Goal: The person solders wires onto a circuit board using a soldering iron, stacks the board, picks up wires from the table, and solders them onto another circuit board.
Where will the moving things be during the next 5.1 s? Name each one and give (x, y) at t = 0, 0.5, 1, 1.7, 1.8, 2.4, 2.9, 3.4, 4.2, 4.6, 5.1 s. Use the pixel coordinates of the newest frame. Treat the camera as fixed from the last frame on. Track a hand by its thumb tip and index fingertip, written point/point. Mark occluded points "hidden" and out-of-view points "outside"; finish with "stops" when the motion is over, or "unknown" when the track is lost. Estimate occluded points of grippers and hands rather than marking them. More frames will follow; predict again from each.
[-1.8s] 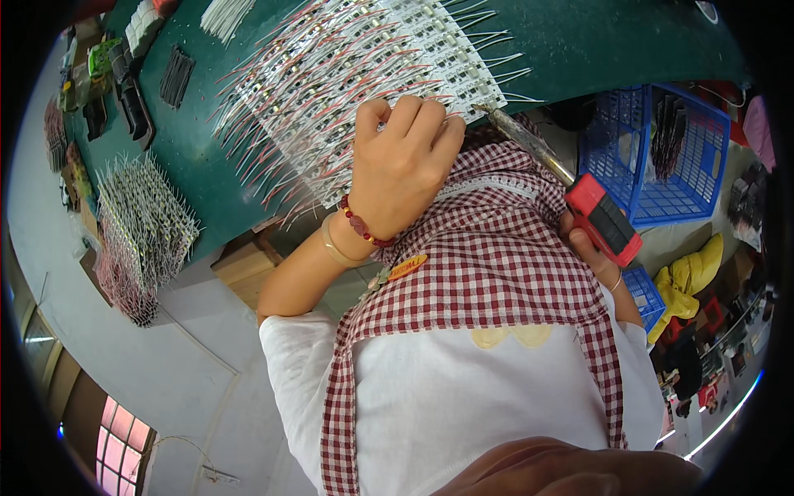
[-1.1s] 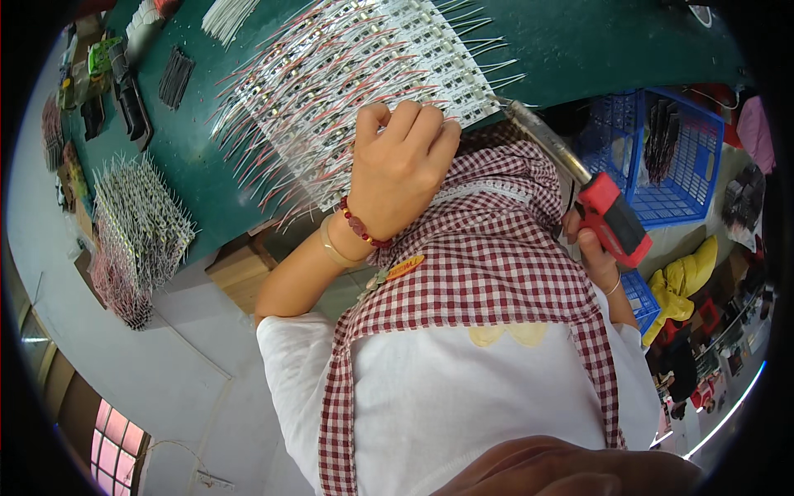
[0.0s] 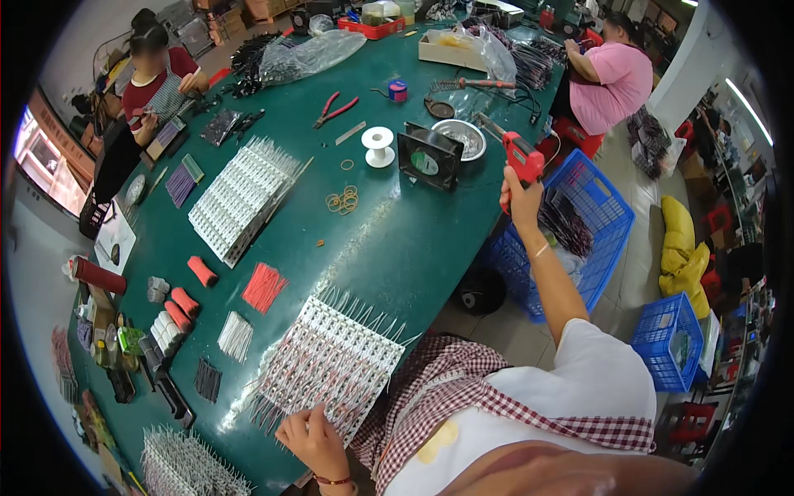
red soldering gun: (517, 153) (516, 147) (533, 164) (427, 285) (414, 296) (407, 290) (409, 283) (418, 267) (409, 236) stops
left hand: (323, 415)/(324, 407) (298, 409)/(300, 401) (278, 403)/(272, 404) (368, 403)/(347, 373) (376, 399)/(349, 365) (370, 398)/(343, 368) (351, 401)/(332, 377) (304, 385)/(284, 355) (248, 342)/(241, 337) (252, 335)/(248, 335) (246, 334)/(242, 328)
right hand: (504, 166)/(503, 179) (503, 161)/(502, 174) (516, 175)/(509, 180) (414, 317)/(403, 303) (402, 326)/(391, 314) (395, 320)/(386, 307) (397, 315)/(389, 303) (404, 297)/(394, 285) (421, 256)/(398, 258) stops

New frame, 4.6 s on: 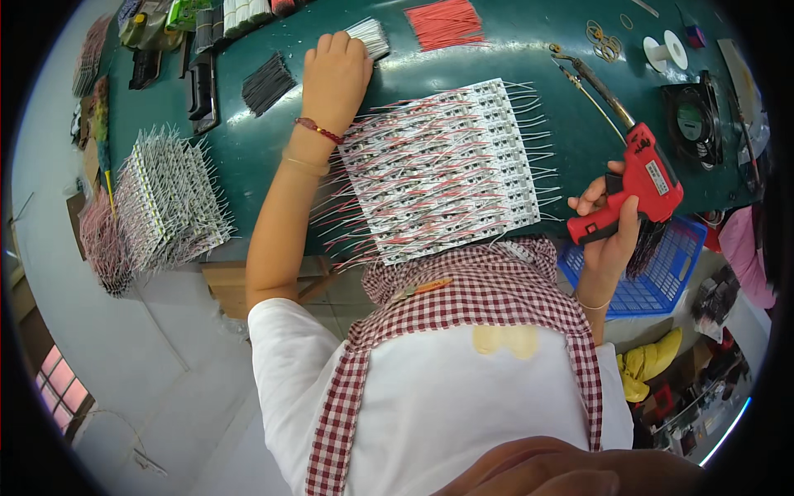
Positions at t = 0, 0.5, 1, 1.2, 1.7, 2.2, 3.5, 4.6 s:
red soldering gun: (646, 166) (652, 167) (658, 169) (656, 167) (651, 165) (646, 157) (622, 152) (563, 177)
small bunch of black wires: hidden hidden hidden hidden hidden (290, 89) (420, 76) (463, 92)
left hand: (367, 59)/(362, 56) (367, 56)/(366, 46) (362, 50)/(365, 45) (373, 57)/(377, 53) (356, 58)/(352, 51) (282, 94)/(278, 88) (416, 83)/(424, 73) (452, 108)/(468, 98)
right hand: (639, 199)/(612, 161) (643, 198)/(618, 160) (650, 202)/(624, 161) (647, 203)/(622, 160) (642, 198)/(616, 159) (636, 192)/(610, 154) (613, 188)/(593, 156) (538, 213)/(548, 197)

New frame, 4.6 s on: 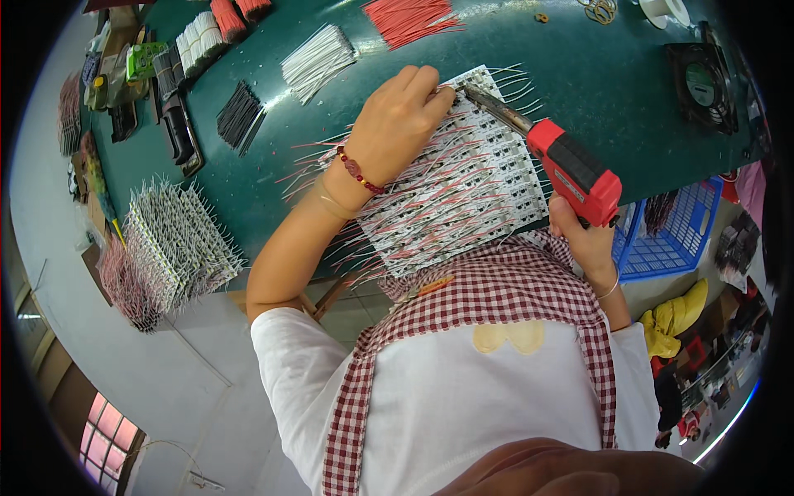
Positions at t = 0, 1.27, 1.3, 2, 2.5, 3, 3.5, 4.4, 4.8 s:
red soldering gun: (566, 161) (573, 165) (577, 165) (582, 165) (577, 181) (573, 186) (577, 185) (572, 200) (570, 201)
small bunch of black wires: (443, 87) (442, 88) (442, 88) (440, 88) (447, 102) (448, 102) (455, 107) (468, 116) (467, 117)
left hand: (434, 106)/(449, 93) (432, 111)/(449, 96) (432, 111)/(449, 96) (432, 110)/(448, 96) (434, 122)/(455, 106) (437, 122)/(455, 108) unknown
right hand: (543, 204)/(551, 185) (543, 210)/(550, 192) (545, 210)/(551, 192) (553, 208)/(556, 197) (558, 215)/(555, 223) (543, 226)/(547, 208) (545, 224)/(548, 210) (546, 234)/(545, 225) (545, 236)/(545, 221)

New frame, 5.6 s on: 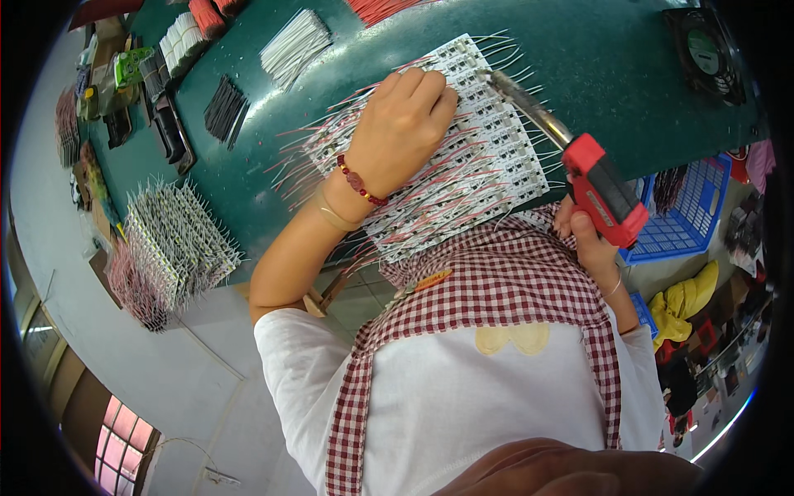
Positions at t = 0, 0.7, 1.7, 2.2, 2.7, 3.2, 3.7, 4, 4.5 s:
red soldering gun: (595, 177) (580, 193) (583, 207) (585, 208) (592, 217) (595, 214) (600, 209) stops
small bunch of black wires: (458, 94) (464, 105) (454, 120) (464, 123) (473, 125) (469, 130) stops
left hand: (437, 110)/(452, 94) (442, 128)/(462, 108) (446, 140)/(470, 122) (455, 139)/(472, 124) (456, 149)/(472, 135) (449, 135)/(463, 126) (450, 141)/(458, 128) (448, 141)/(460, 126) (450, 134)/(460, 129)
right hand: (559, 215)/(557, 203) (551, 228)/(551, 215) (555, 236)/(557, 222) (555, 238)/(556, 224) (564, 246)/(563, 235) (565, 241)/(565, 226) (571, 237)/(568, 221) (573, 234)/(567, 219) (572, 234)/(569, 206)

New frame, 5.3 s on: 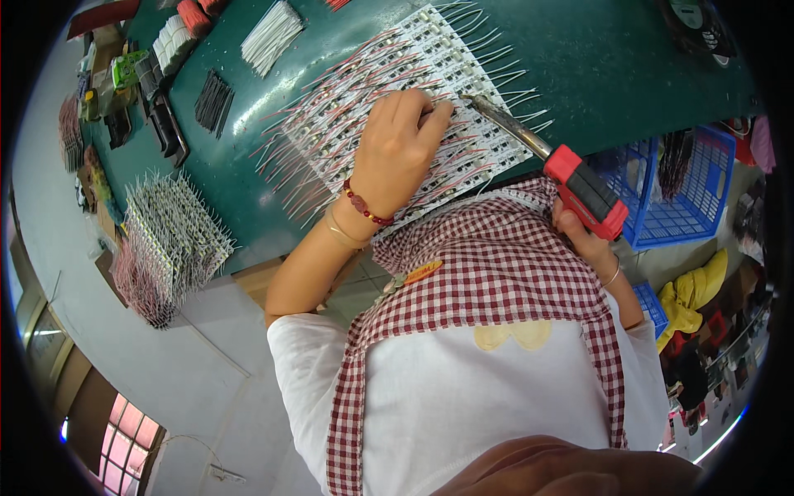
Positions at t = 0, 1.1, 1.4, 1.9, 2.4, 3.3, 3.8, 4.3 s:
red soldering gun: (577, 181) (581, 187) (575, 184) (579, 186) (596, 193) (588, 198) (595, 207) (587, 211)
small bunch of black wires: (440, 105) (441, 98) (442, 96) (440, 96) (446, 110) (452, 112) (454, 131) (459, 129)
left hand: (428, 127)/(450, 107) (424, 126)/(450, 105) (426, 123)/(449, 104) (424, 118)/(448, 105) (435, 132)/(453, 118) (440, 135)/(460, 120) (450, 147)/(474, 133) (448, 147)/(468, 133)
right hand: (552, 216)/(553, 203) (553, 218)/(555, 200) (550, 216)/(553, 199) (553, 218)/(556, 203) (566, 226)/(561, 207) (562, 229)/(561, 218) (567, 237)/(566, 229) (563, 240)/(565, 229)

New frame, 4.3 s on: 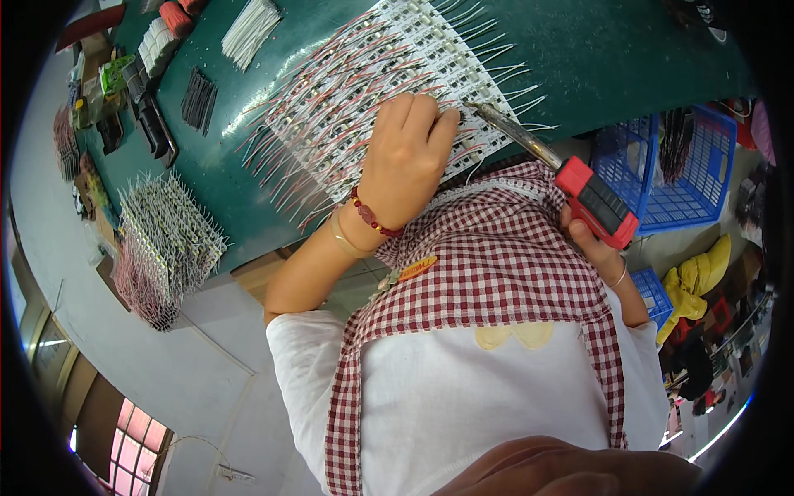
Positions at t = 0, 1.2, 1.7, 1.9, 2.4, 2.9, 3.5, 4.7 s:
red soldering gun: (588, 193) (593, 204) (591, 205) (585, 205) (598, 207) (591, 217) (598, 216) (600, 225)
small bunch of black wires: (447, 110) (453, 121) (460, 118) (462, 118) (461, 126) (460, 135) hidden hidden
left hand: (436, 130)/(457, 114) (449, 142)/(464, 127) (446, 143)/(465, 128) (446, 142)/(465, 128) (445, 139)/(464, 126) (457, 160)/(469, 141) (451, 150)/(471, 141) (462, 170)/(472, 149)
right hand: (563, 225)/(565, 214) (569, 233)/(571, 226) (567, 234)/(572, 224) (565, 234)/(568, 220) (572, 235)/(572, 226) (569, 244)/(574, 232) (574, 244)/(577, 234) (577, 254)/(580, 238)

